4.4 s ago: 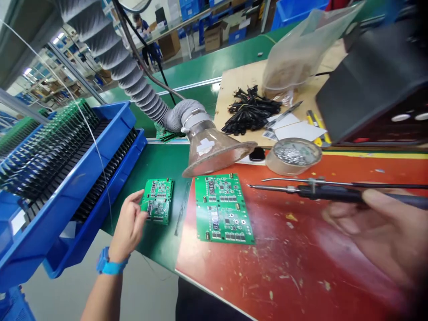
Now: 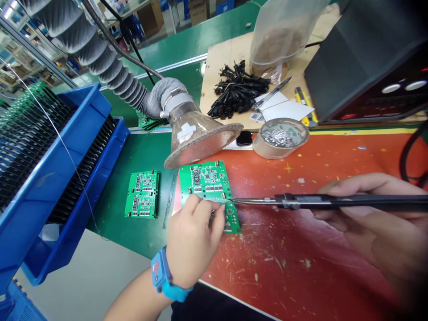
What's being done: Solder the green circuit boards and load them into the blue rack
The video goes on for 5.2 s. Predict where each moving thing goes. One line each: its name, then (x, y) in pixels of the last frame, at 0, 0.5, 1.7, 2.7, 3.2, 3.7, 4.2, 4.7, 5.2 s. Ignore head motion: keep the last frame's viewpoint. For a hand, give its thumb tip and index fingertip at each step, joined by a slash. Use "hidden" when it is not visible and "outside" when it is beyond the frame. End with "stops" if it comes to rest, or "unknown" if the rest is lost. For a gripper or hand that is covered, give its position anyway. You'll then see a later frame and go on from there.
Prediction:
black soldering iron: (326, 202) (330, 205) (336, 214) (346, 214) (343, 219) (341, 220) (342, 219) (342, 221) (340, 222)
left hand: (219, 210)/(219, 212) (220, 214)/(223, 209) (224, 228)/(226, 218) (207, 238)/(209, 240) (220, 235)/(221, 238) (220, 236)/(221, 239) (187, 235)/(192, 219) (208, 246)/(218, 232) (210, 246)/(220, 233)
right hand: (334, 203)/(336, 195) (334, 203)/(334, 196) (341, 211)/(338, 205) (356, 213)/(353, 206) (349, 213)/(342, 208) (350, 215)/(342, 211) (352, 215)/(342, 211) (353, 215)/(350, 212) (347, 219)/(343, 214)

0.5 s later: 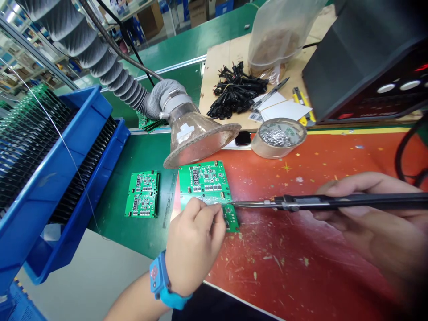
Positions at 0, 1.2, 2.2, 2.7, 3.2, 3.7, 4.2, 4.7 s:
black soldering iron: (326, 202) (332, 211) (341, 211) (338, 216) (336, 217) stops
left hand: (218, 213)/(221, 208) (222, 226)/(225, 217) (205, 237)/(208, 238) (218, 233)/(220, 236) (218, 235)/(220, 237) (186, 233)/(191, 218) (207, 244)/(216, 230) (209, 244)/(219, 232)
right hand: (330, 200)/(330, 194) (336, 208)/(334, 202) (350, 210)/(348, 203) (343, 210)/(337, 206) (344, 212)/(338, 209) (346, 212)/(337, 208) (347, 213)/(345, 209) (342, 216)/(338, 211)

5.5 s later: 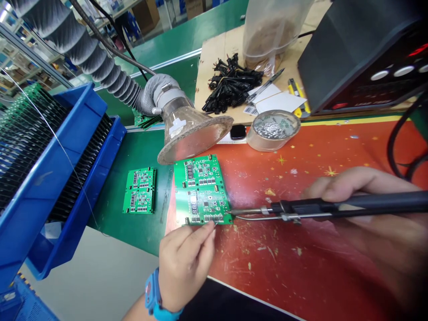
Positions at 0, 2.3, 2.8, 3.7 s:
left hand: (205, 235)/(214, 223) (174, 183)/(179, 179) (199, 170)/(200, 167) (203, 171)/(203, 165)

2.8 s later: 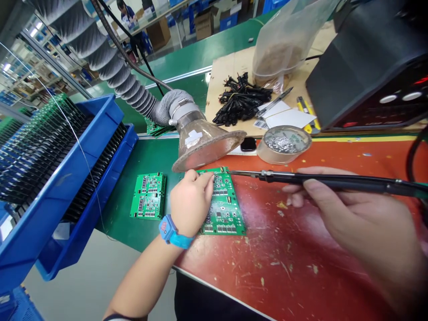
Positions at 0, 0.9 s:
right hand: (304, 182)/(296, 197) (307, 185)/(300, 179)

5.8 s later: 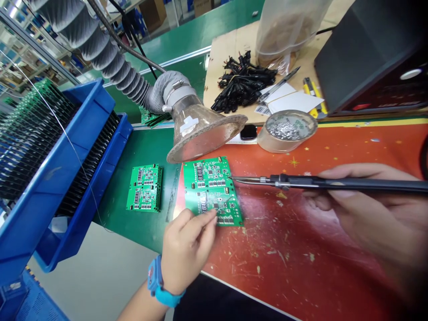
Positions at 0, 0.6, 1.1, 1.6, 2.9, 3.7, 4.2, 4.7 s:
black soldering iron: hidden (325, 183) (323, 182) (327, 183) (328, 193) (334, 197) (333, 200) (333, 201)
left hand: (209, 223)/(215, 212) (209, 224)/(214, 213) (209, 224)/(215, 212) (208, 224)/(213, 213) (215, 222)/(219, 211) (219, 230)/(224, 218) (224, 230)/(228, 218) (227, 233)/(231, 220)

